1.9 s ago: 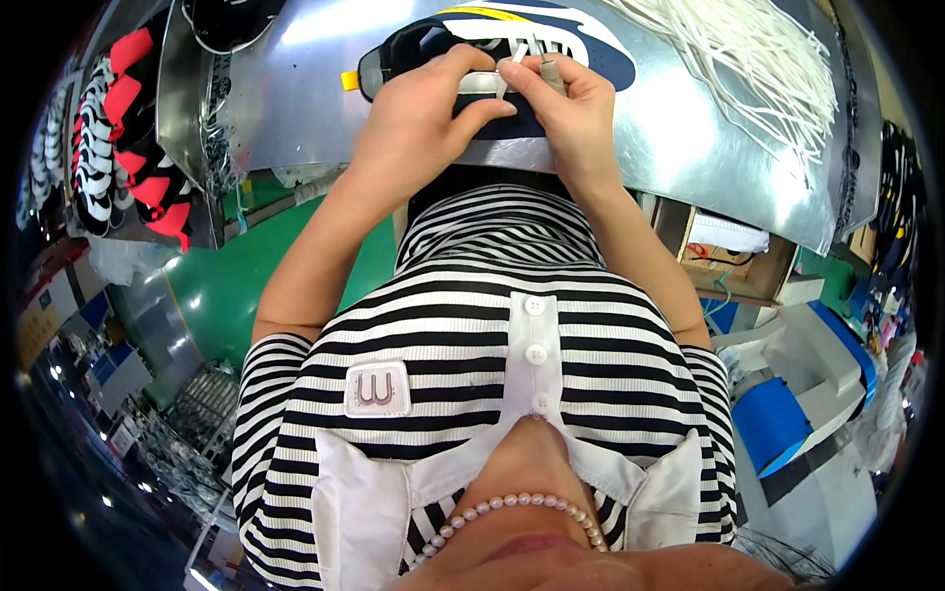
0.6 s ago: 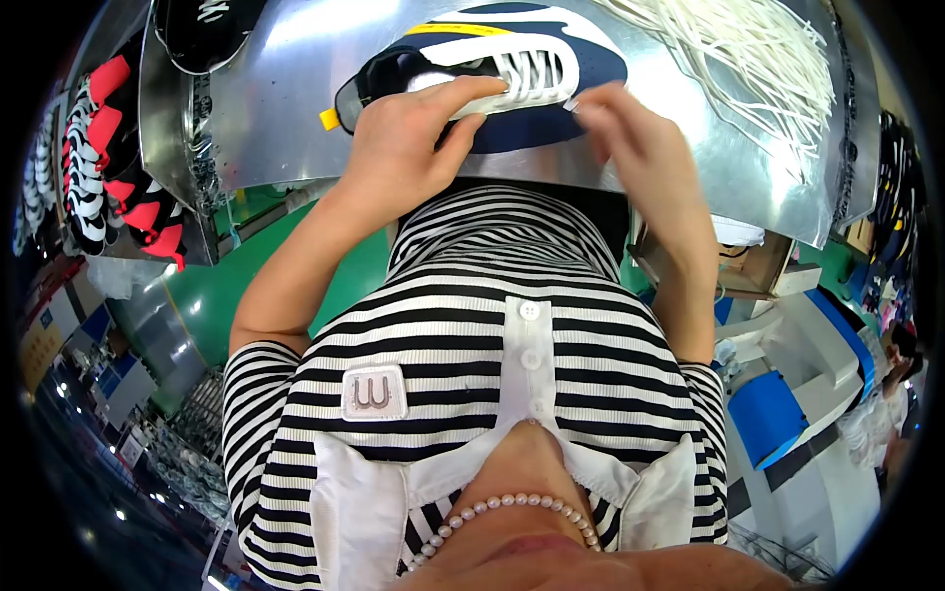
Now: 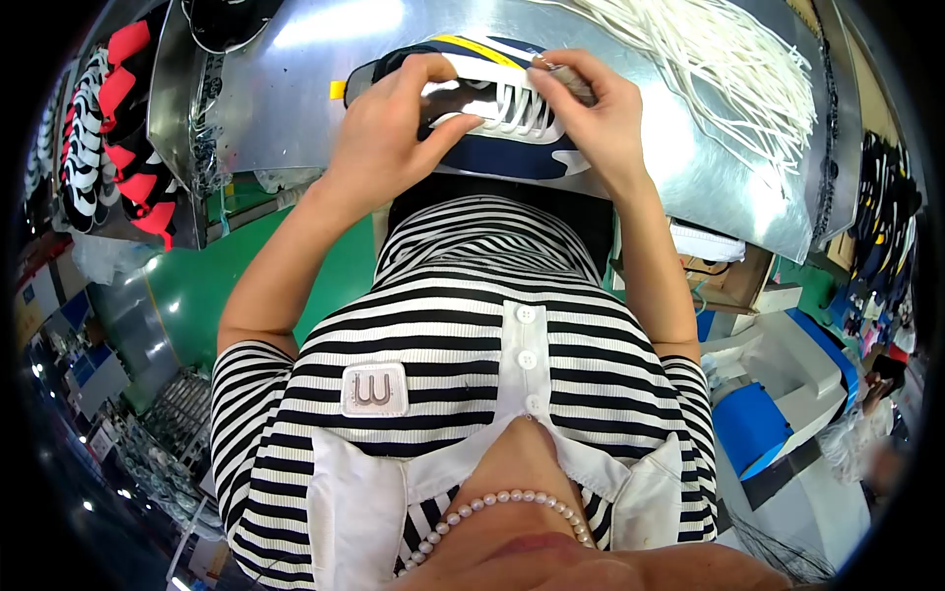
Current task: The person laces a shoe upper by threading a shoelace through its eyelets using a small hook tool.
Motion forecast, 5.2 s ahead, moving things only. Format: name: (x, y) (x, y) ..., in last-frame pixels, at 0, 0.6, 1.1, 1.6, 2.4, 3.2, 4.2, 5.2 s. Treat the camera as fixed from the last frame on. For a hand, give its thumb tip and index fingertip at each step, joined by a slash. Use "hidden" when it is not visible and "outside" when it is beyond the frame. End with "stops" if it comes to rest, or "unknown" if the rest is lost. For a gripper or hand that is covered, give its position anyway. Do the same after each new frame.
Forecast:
navy, white and yellow shoe upper: (480, 106) (483, 84) (449, 75) outside (234, 2) stops
navy, white and yellow shoe upper: hidden hidden hidden outside outside outside (430, 58) (429, 41)
small hook tool: (570, 81) (567, 80) (538, 109) outside outside (602, 213) (536, 38) (542, 86)
white shoelace: hidden hidden hidden hidden outside (566, 264) (508, 65) (509, 104)
white shoelace: (517, 106) (526, 95) (504, 75) (381, 18) outside stops
left hand: (476, 121)/(462, 69) (482, 55)/(493, 10) (416, 111)/(375, 79) outside unknown
right hand: (534, 77)/(540, 67) (537, 86)/(542, 81) (503, 114)/(511, 105) outside outside (551, 257)/(536, 233) (508, 26)/(504, 28) (523, 68)/(520, 67)

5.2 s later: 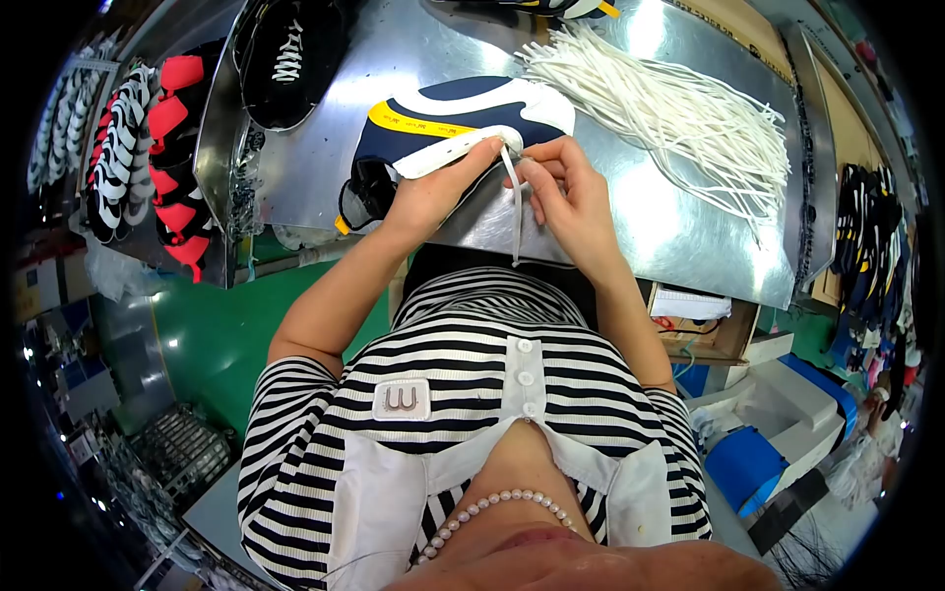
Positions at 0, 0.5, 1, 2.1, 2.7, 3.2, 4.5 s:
navy, white and yellow shoe upper: (455, 136) (459, 182) (449, 116) (451, 89) (494, 145) (498, 147) (493, 139)
small hook tool: (540, 177) hidden hidden hidden (583, 104) (567, 177) (613, 167)
white shoelace: (515, 192) (498, 199) (483, 204) (530, 183) (548, 142) (535, 146) (516, 213)
left hand: (494, 146)/(499, 143) (505, 181)/(507, 167) (482, 125)/(486, 116) (463, 101)/(458, 77) (530, 155)/(516, 139) (531, 142)/(509, 138) (485, 191)/(508, 173)
right hand: (527, 163)/(524, 162) (541, 155)/(544, 163) (574, 134)/(587, 104) (550, 302)/(552, 291) (545, 104)/(545, 102) (553, 171)/(562, 164) (588, 153)/(600, 139)

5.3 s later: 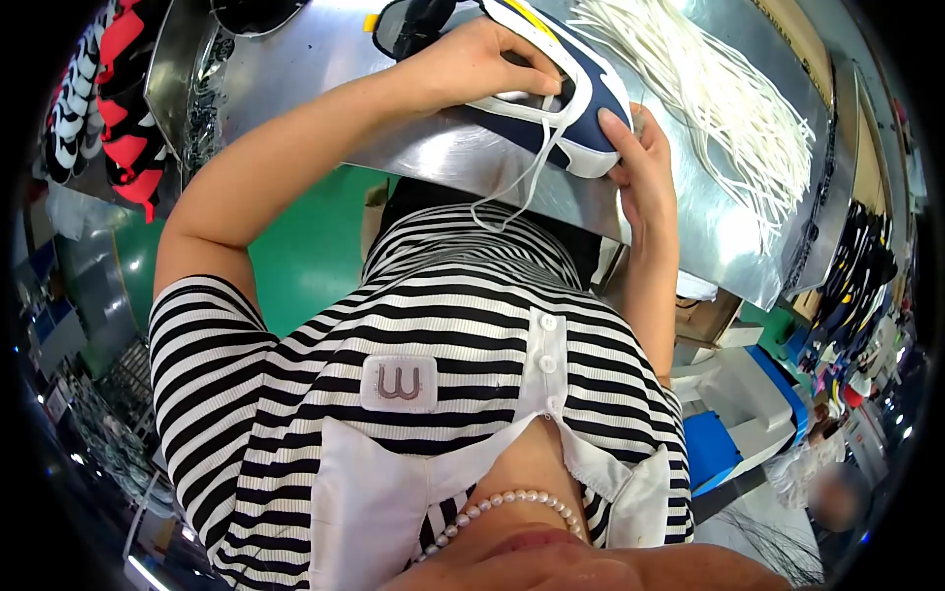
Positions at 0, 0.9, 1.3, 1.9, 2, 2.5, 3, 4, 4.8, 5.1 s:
navy, white and yellow shoe upper: (517, 81) (549, 90) (577, 90) (536, 80) (536, 82) (547, 86) (536, 85) (530, 108) (550, 121) (543, 113)
small hook tool: hidden (657, 146) (658, 120) (597, 97) (595, 97) (622, 134) hidden hidden (584, 165) (572, 171)
white shoelace: (537, 155) (618, 134) (613, 133) (570, 139) (567, 139) (572, 129) (567, 143) (605, 148) (569, 129) (568, 126)
left hand: (547, 89)/(547, 85) (564, 90)/(577, 83) (604, 82)/(609, 63) (575, 83)/(554, 77) (568, 86)/(551, 76) (564, 91)/(548, 74) (560, 109)/(555, 102) (531, 120)/(544, 119) (539, 137)/(523, 107) (538, 139)/(526, 106)
right hand: (599, 107)/(601, 101) (629, 122)/(659, 118) (623, 108)/(618, 92) (566, 98)/(602, 73) (562, 99)/(601, 71) (609, 118)/(609, 114) (577, 100)/(596, 89) (604, 78)/(612, 69) (578, 159)/(594, 130) (561, 171)/(576, 143)

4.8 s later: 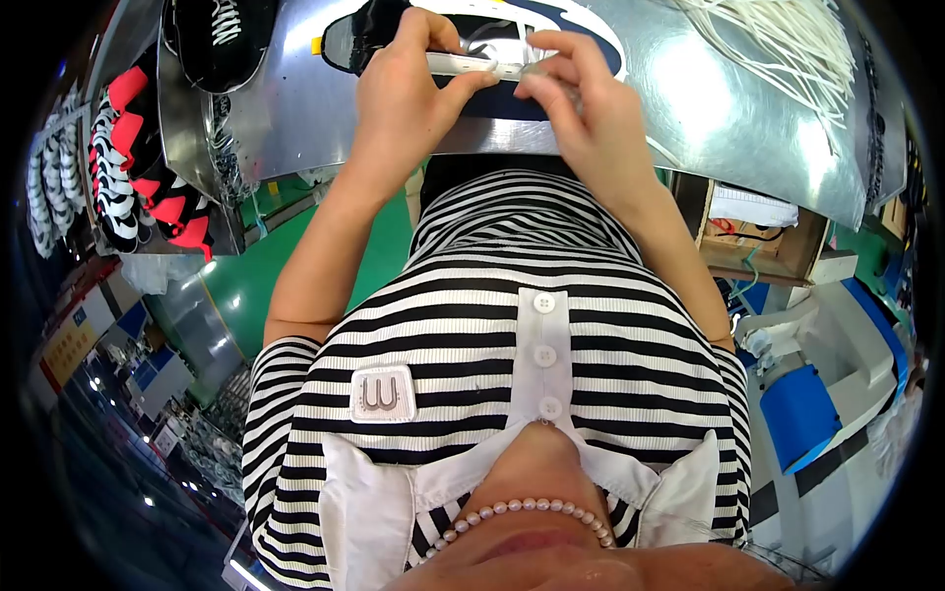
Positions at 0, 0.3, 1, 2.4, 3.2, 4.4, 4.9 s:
navy, white and yellow shoe upper: (487, 52) (486, 48) (466, 57) (467, 68) (481, 41) outside (495, 30)
small hook tool: (543, 83) (544, 97) (600, 71) (542, 56) (590, 43) (557, 133) (600, 12)
white shoelace: (520, 53) (521, 51) (530, 71) (525, 88) (527, 47) (547, 18) (541, 20)
left hand: (491, 74)/(458, 51) (492, 76)/(465, 49) (480, 88)/(460, 71) (475, 54)/(448, 25) (452, 26)/outside (485, 16)/outside (514, 54)/(503, 30)
right hand: (531, 79)/(539, 41) (530, 100)/(537, 66) (569, 77)/(575, 59) (515, 51)/(524, 36) (557, 46)/(581, 32) (518, 147)/(514, 130) (557, 1)/outside

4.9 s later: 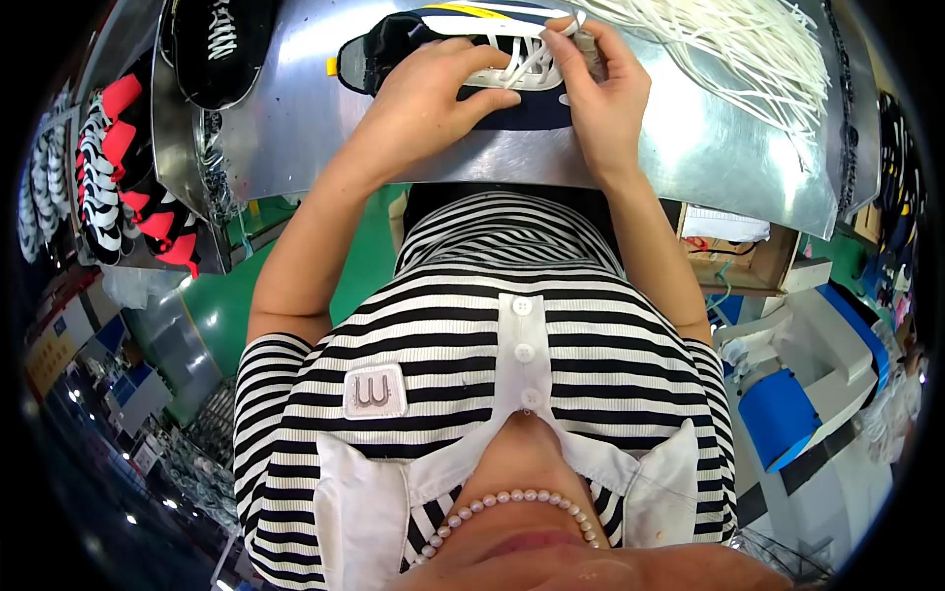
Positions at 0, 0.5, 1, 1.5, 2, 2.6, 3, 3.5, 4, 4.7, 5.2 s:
navy, white and yellow shoe upper: (487, 66) (493, 70) (488, 79) (484, 88) (477, 86) (469, 90) (473, 92) (475, 88) (469, 93) (472, 84) (486, 74)
small hook tool: (586, 52) (574, 109) (553, 111) (681, 119) (635, 85) (578, 53) (542, 36) (556, 78) (541, 82) (519, 87) (504, 133)
white shoelace: (532, 59) (539, 63) (541, 77) (521, 104) (493, 134) (506, 110) (515, 95) (513, 94) (506, 96) (492, 93) (495, 73)
left hand: (504, 90)/(495, 66) (519, 92)/(491, 71) (517, 112)/(501, 91) (494, 118)/(494, 112) (490, 125)/(493, 115) (480, 81)/(458, 23) (501, 75)/(472, 38) (491, 75)/(468, 36) (473, 82)/(463, 36) (489, 85)/(487, 37) (480, 43)/(485, 18)
right hand: (547, 41)/(551, 31) (554, 109)/(566, 94) (536, 109)/(553, 107) (619, 127)/(621, 92) (511, 90)/(503, 70) (519, 68)/(522, 50) (503, 57)/(505, 40) (539, 77)/(541, 65) (542, 80)/(553, 68) (509, 93)/(493, 72) (471, 139)/(456, 122)

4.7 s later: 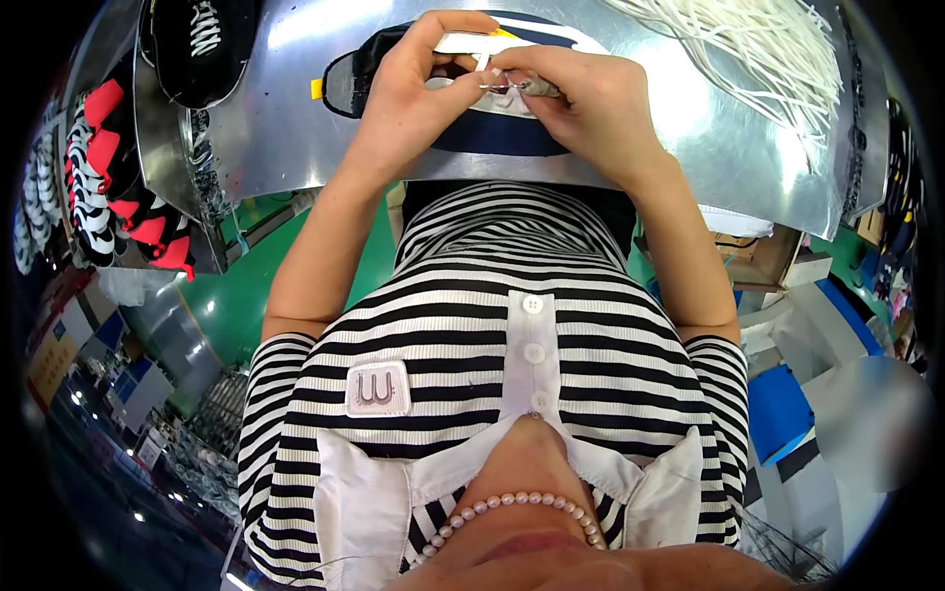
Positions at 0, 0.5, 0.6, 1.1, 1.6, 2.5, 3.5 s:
navy, white and yellow shoe upper: (480, 81) (496, 70) (489, 67) (472, 79) (467, 82) (481, 92) (473, 86)
small hook tool: (532, 86) (516, 137) (522, 136) (539, 114) (533, 105) (590, 55) (553, 49)
white shoelace: (502, 92) (507, 71) (509, 68) (508, 73) (506, 64) (528, 82) (505, 75)
left hand: (499, 83)/(497, 29) (490, 37)/(495, 8) (479, 44)/(480, 11) (461, 102)/(455, 81) (476, 107)/(459, 81) (499, 139)/(495, 110) (461, 86)/(470, 29)
right hand: (521, 91)/(504, 69) (480, 143)/(464, 125) (485, 139)/(482, 117) (493, 111)/(500, 111) (503, 103)/(520, 84) (555, 53)/(563, 41) (535, 56)/(543, 45)

